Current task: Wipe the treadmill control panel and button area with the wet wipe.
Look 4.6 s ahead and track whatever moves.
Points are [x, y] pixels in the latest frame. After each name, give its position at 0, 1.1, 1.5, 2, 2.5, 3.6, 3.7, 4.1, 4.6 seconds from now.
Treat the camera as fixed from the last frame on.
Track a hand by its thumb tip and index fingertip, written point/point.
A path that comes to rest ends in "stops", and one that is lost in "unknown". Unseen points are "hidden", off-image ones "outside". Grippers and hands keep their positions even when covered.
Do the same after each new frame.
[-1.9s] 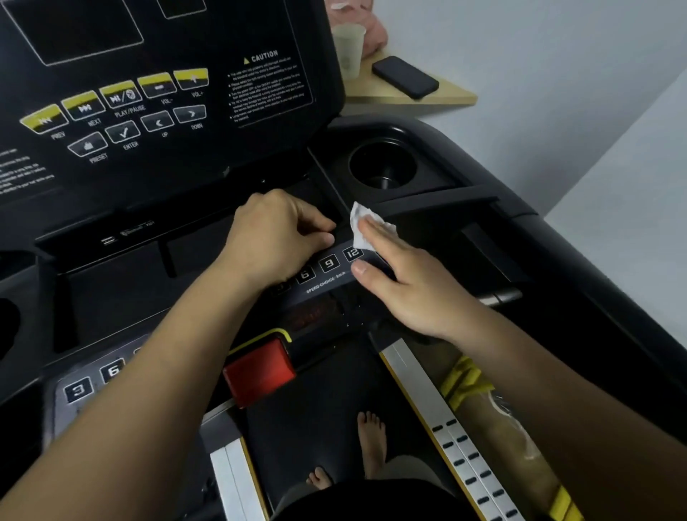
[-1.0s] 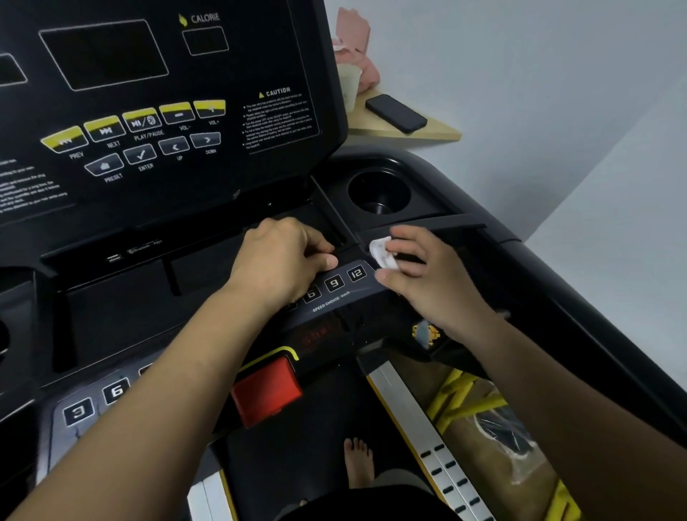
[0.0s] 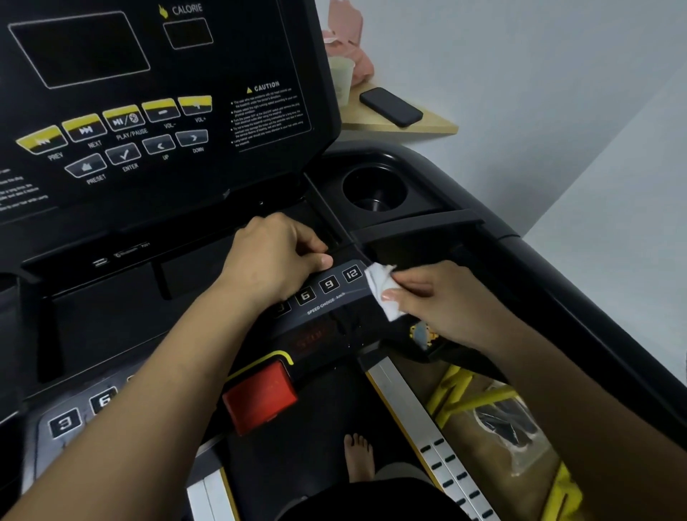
white wet wipe: [384, 290] [352, 279] [371, 252] [379, 254] [406, 290] [416, 332] [408, 329] [370, 273] [365, 263]
right hand: [384, 292]/[379, 283] [348, 288]/[364, 249] [373, 256]/[376, 279] [372, 246]/[380, 259] [401, 284]/[410, 314] [417, 326]/[408, 293] [407, 325]/[403, 284] [369, 272]/[372, 265] [361, 263]/[361, 270]

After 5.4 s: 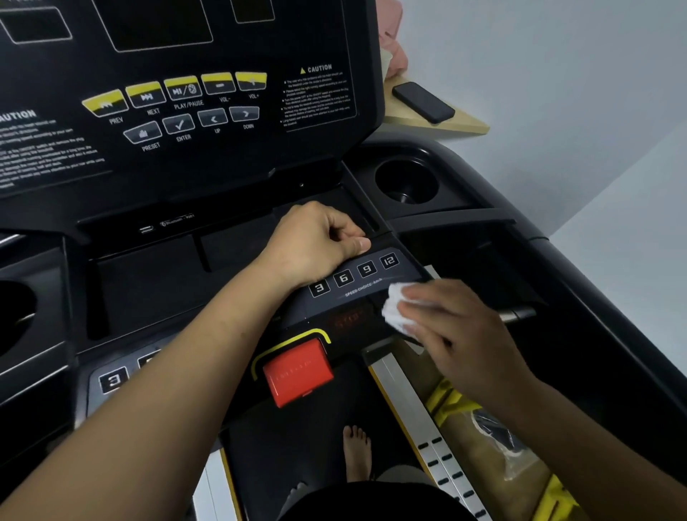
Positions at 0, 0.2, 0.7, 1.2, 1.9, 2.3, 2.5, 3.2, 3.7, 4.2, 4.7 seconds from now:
white wet wipe: [399, 307] [401, 277] [396, 303] [393, 321] [394, 319] [364, 260] [347, 326] [366, 327] [398, 273] [306, 306] [279, 301]
left hand: [370, 241]/[366, 242] [369, 241]/[366, 241] [365, 240]/[365, 241] [366, 239]/[364, 239] [361, 239]/[360, 240] [347, 230]/[351, 235] [340, 223]/[343, 230] [246, 293]/[243, 290] [190, 287]/[189, 291] [185, 285]/[194, 296] [185, 284]/[197, 296]
right hand: [415, 319]/[403, 302] [414, 288]/[401, 265] [415, 313]/[400, 291] [409, 343]/[402, 309] [403, 332]/[398, 292] [371, 268]/[363, 234] [384, 335]/[359, 298] [380, 337]/[373, 291] [408, 282]/[400, 262] [327, 328]/[288, 305] [290, 327]/[250, 310]

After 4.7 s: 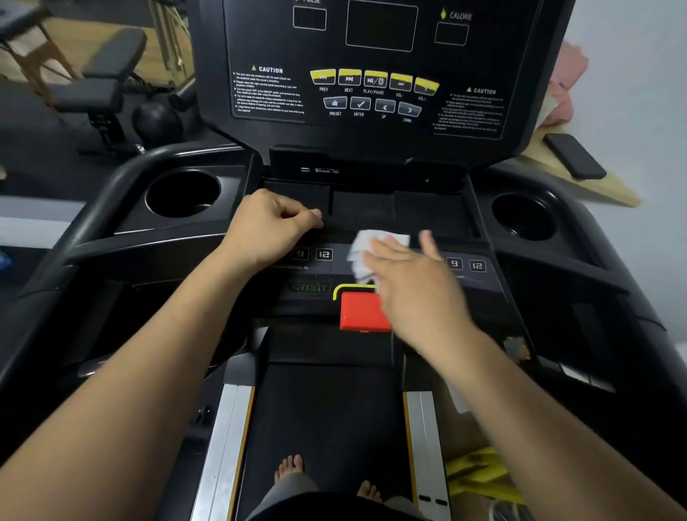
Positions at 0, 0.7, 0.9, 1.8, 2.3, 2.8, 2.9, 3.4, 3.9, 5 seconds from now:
white wet wipe: [375, 254] [474, 269] [368, 254] [285, 263] [336, 263] [265, 257] [280, 276] [247, 286] [221, 302] [235, 254]
left hand: [319, 210]/[322, 223] [321, 208]/[321, 224] [322, 211]/[321, 225] [321, 289]/[285, 280] [382, 309]/[347, 249] [328, 304]/[282, 246] [332, 324]/[290, 260] [321, 322]/[260, 273] [283, 344]/[233, 292] [241, 264]/[231, 231]
right hand: [374, 276]/[350, 251] [476, 293]/[465, 272] [379, 281]/[356, 248] [449, 256]/[452, 231] stops

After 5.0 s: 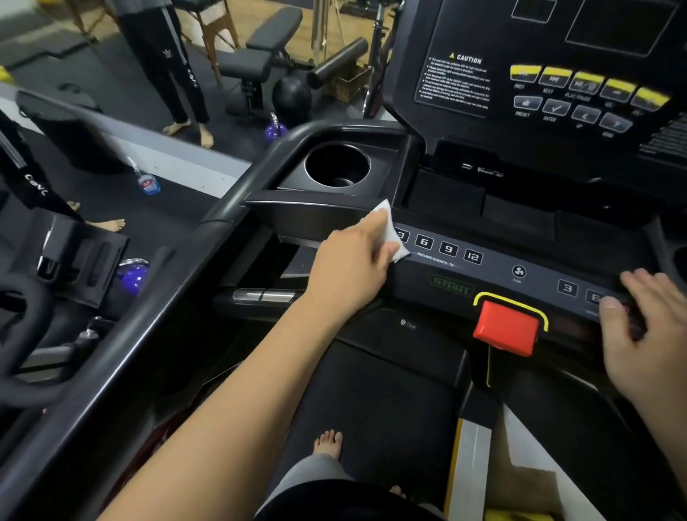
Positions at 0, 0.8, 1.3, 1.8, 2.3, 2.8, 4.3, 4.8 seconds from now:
white wet wipe: [386, 232] [345, 218] [377, 273] [392, 277] [417, 286] [467, 286] [352, 260] [363, 240]
left hand: [391, 243]/[387, 210] [342, 200]/[334, 202] [373, 274]/[360, 265] [370, 327]/[377, 285] [405, 325]/[411, 298] [454, 332]/[449, 311] [345, 327]/[356, 269] [392, 302]/[369, 243]

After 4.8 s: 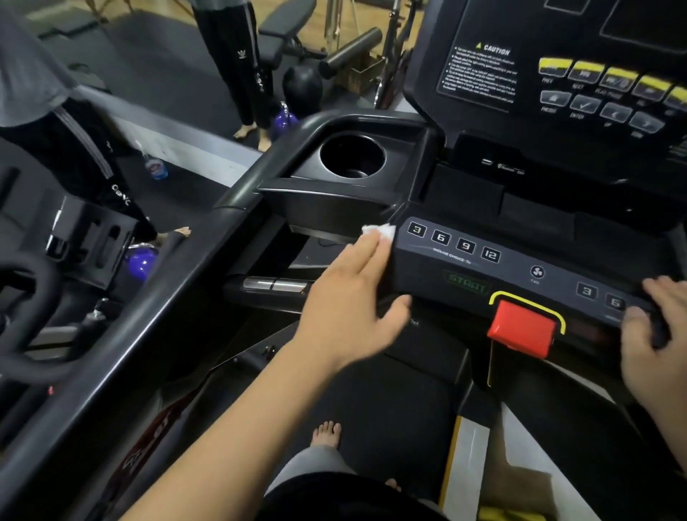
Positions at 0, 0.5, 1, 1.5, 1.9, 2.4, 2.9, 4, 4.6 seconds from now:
white wet wipe: [380, 233] [321, 270] [409, 250] [421, 223] [419, 199] [363, 245] [370, 269] [424, 277] [311, 233]
left hand: [407, 297]/[386, 236] [335, 313]/[325, 277] [409, 312]/[397, 266] [436, 277]/[412, 235] [441, 240]/[423, 213] [365, 267]/[366, 247] [350, 297]/[376, 282] [400, 314]/[419, 290] [306, 233]/[313, 236]
right hand: [640, 307]/[657, 277] [632, 316]/[646, 291] [644, 309]/[655, 281] stops

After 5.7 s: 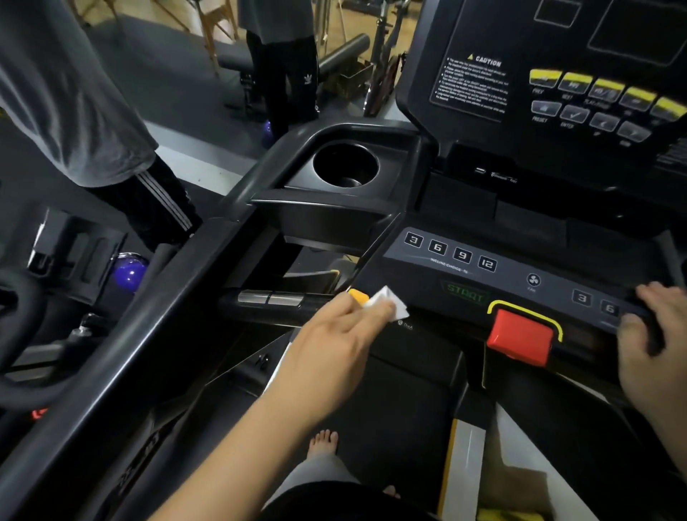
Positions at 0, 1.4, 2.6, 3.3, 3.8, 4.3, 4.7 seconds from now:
white wet wipe: [386, 304] [391, 244] [404, 262] [437, 286] [392, 215] [386, 234] [426, 269]
left hand: [355, 338]/[386, 308] [373, 277]/[395, 253] [385, 304]/[401, 286] [411, 325]/[417, 304] [366, 230]/[404, 209] [364, 258]/[398, 239] [392, 300]/[426, 288]
right hand: [633, 313]/[644, 285] [635, 317]/[645, 288] [632, 315]/[642, 286] [636, 318]/[645, 288] [634, 318]/[643, 289] [632, 319]/[640, 291] [507, 300]/[498, 263]

